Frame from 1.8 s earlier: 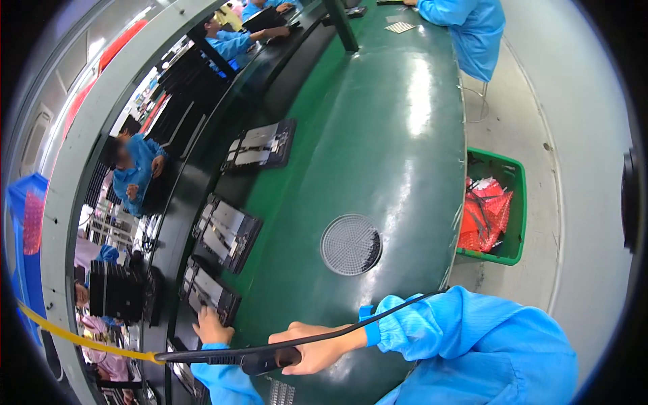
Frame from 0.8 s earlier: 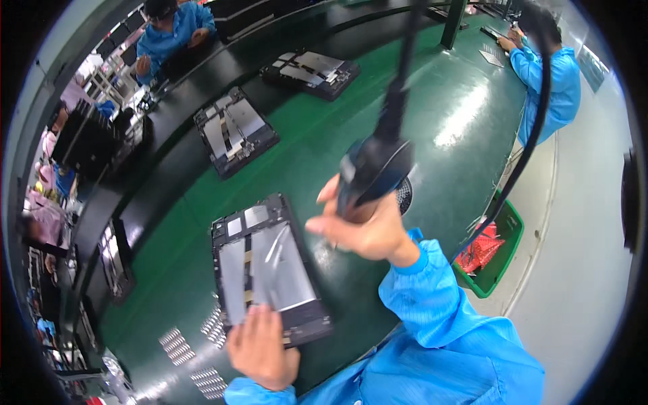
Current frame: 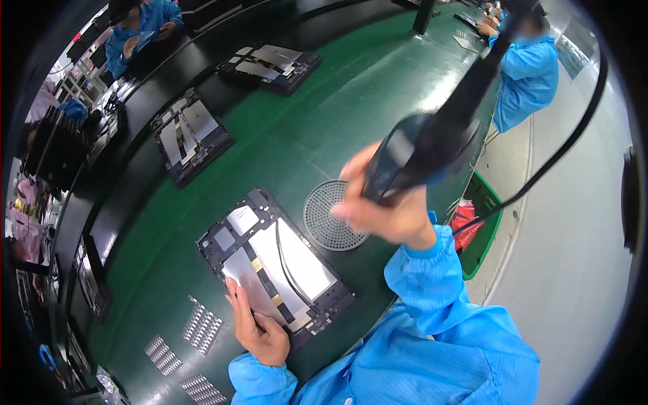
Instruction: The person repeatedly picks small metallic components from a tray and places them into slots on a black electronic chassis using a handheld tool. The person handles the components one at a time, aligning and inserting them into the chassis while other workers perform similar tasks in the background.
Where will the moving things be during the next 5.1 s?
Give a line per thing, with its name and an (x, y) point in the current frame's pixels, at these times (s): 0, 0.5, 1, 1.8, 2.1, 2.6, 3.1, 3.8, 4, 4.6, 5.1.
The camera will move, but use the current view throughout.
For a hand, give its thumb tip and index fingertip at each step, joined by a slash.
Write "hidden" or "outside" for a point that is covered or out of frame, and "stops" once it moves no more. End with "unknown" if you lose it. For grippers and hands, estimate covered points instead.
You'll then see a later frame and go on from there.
black electric screwdriver: (410, 162) (348, 115) (348, 115) (379, 143) (353, 217) (218, 222) (211, 229) (222, 241) (332, 167) (349, 116) (339, 117)
black tablet chassis: (275, 268) (289, 260) stops
sheet of small metal clips: (201, 327) (201, 327) (201, 327) (201, 327) (201, 327) (201, 327) (201, 327) (201, 327) (210, 318) (208, 310) (211, 310)
left hand: (259, 318)/(236, 285) (281, 289)/(280, 280) (298, 284)/(291, 283) (243, 292)/(241, 290) (242, 273)/(239, 272) (241, 276)/(236, 269) (239, 274)/(236, 269) (241, 277)/(234, 273) (208, 297)/(186, 287) (214, 305)/(195, 295) (215, 307)/(197, 294)
right hand: (334, 209)/(343, 169) (299, 155)/(312, 136) (303, 150)/(316, 137) (305, 179)/(319, 142) (256, 270)/(261, 229) (191, 287)/(183, 255) (191, 293)/(182, 265) (197, 292)/(185, 263) (257, 241)/(253, 177) (296, 154)/(308, 137) (291, 155)/(305, 141)

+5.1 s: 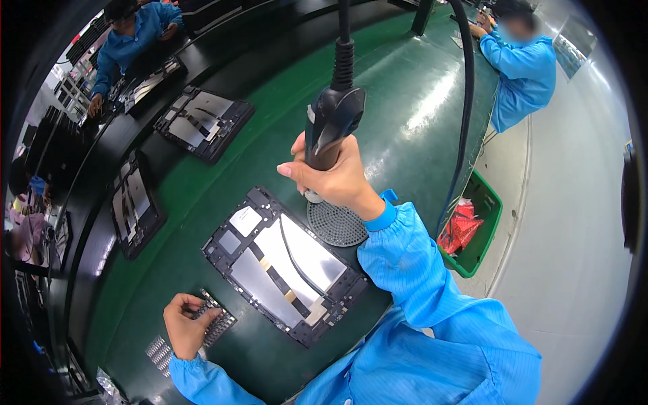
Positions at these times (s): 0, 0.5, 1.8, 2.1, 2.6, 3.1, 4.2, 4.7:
black electric screwdriver: (330, 130) (349, 134) (358, 119) (361, 117) (387, 108) (309, 140) (316, 136) (313, 133)
sheet of small metal clips: (213, 318) (215, 313) (216, 313) (217, 309) (216, 296) stops
left hand: (217, 315)/(198, 303) (213, 298)/(203, 292) (203, 281)/(201, 279) (209, 284)/(207, 282) (272, 311)/(268, 308) (281, 291)/(280, 285) (287, 255)/(282, 250) (288, 253)/(283, 248)
right hand: (283, 169)/(297, 155) (267, 187)/(283, 156) (305, 157)/(317, 135) (311, 154)/(323, 135) (319, 147)/(334, 122) (253, 204)/(259, 167) stops

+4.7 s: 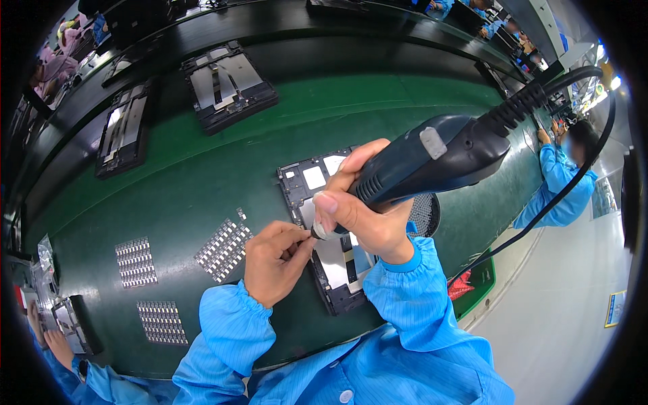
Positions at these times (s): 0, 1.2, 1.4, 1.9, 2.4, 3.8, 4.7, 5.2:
black electric screwdriver: (420, 162) (372, 131) (371, 148) (431, 128) (436, 191) (495, 163) (486, 166) (479, 166)
black tablet chassis: (335, 235) (335, 235) (335, 235) (346, 226) (326, 119) (244, 80) stops
black tablet chassis: (229, 85) (229, 85) (229, 85) (229, 85) (229, 85) (333, 199) (379, 206) (380, 210)
left hand: (310, 242)/(308, 235) (283, 241)/(284, 233) (277, 242)/(283, 239) (332, 282)/(336, 262) (323, 168)/(326, 146) (284, 252)/(299, 222) (364, 249)/(373, 243) (350, 235)/(349, 228)
right hand: (318, 200)/(343, 163) (295, 168)/(313, 144) (293, 179)/(309, 153) (368, 162)/(361, 127) (448, 193)/(395, 190) (454, 169)/(464, 159) (452, 167)/(464, 163) (447, 169)/(460, 161)

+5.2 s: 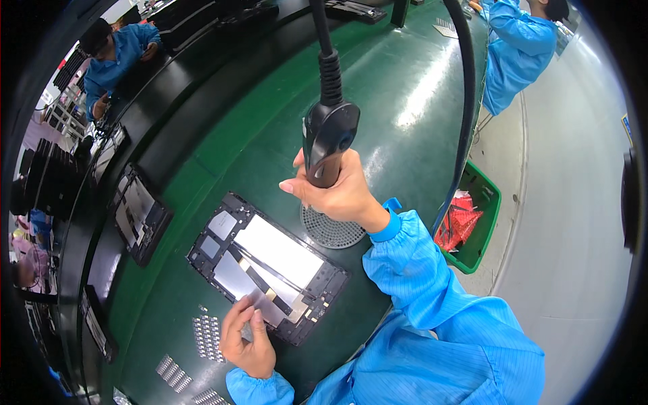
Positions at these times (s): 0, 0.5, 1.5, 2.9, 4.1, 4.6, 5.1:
black electric screwdriver: (327, 142) (349, 160) (192, 232) (216, 221) (366, 185) (404, 73) (371, 81)
sheet of small metal clips: (209, 337) (209, 337) (209, 337) (220, 308) (246, 312) (233, 308) (208, 315)
left hand: (257, 312)/(251, 308) (229, 307)/(228, 304) (235, 276)/(232, 277) (232, 311)/(213, 306) (229, 320)/(225, 320) (225, 313)/(220, 308) (236, 296)/(231, 291)
right hand: (287, 187)/(297, 162) (280, 206)/(291, 170) (184, 294)/(172, 269) (203, 266)/(193, 239) (306, 219)/(306, 160) (340, 120)/(351, 94) (318, 126)/(330, 99)

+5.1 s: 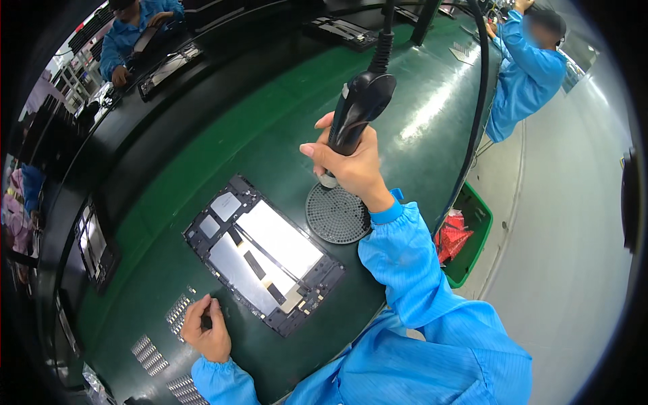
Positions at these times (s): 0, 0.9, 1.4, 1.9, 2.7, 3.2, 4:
black electric screwdriver: (356, 113) (321, 144) (181, 193) (181, 193) (191, 209) (249, 198) (321, 213)
black tablet chassis: (263, 255) (263, 255) (263, 255) (263, 255) (263, 255) (269, 236) (137, 177)
left hand: (212, 304)/(207, 298) (236, 290)/(231, 284) (242, 293)/(238, 287) (245, 292)/(242, 286) (236, 297)/(235, 291) (313, 309)/(301, 295) (149, 252)/(150, 242)
right hand: (306, 149)/(320, 127) (249, 197)/(262, 164) (166, 256)/(161, 231) (163, 251)/(163, 227) (174, 259)/(170, 241) (205, 248)/(203, 212) (265, 262)/(271, 229)

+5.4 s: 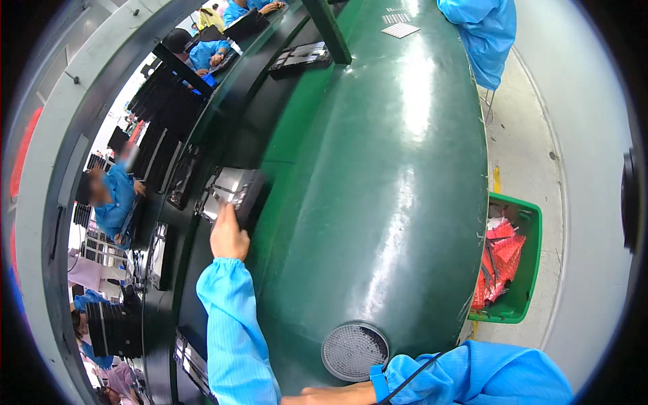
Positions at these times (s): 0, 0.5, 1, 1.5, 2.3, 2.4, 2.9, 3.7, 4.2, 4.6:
black electric screwdriver: hidden outside outside (300, 353) (289, 352) (285, 355) (265, 355) (277, 372) outside outside
black tablet chassis: (233, 195) (256, 349) (301, 402) (313, 399) stops
left hand: (238, 230)/(225, 205) (280, 393)/(265, 383) outside outside outside outside/(219, 400) outside outside outside outside
right hand: outside outside outside (288, 385)/(278, 360) (276, 383)/(273, 363) (273, 386)/(273, 367) (263, 383)/(261, 366) (267, 388)/(262, 373) outside outside

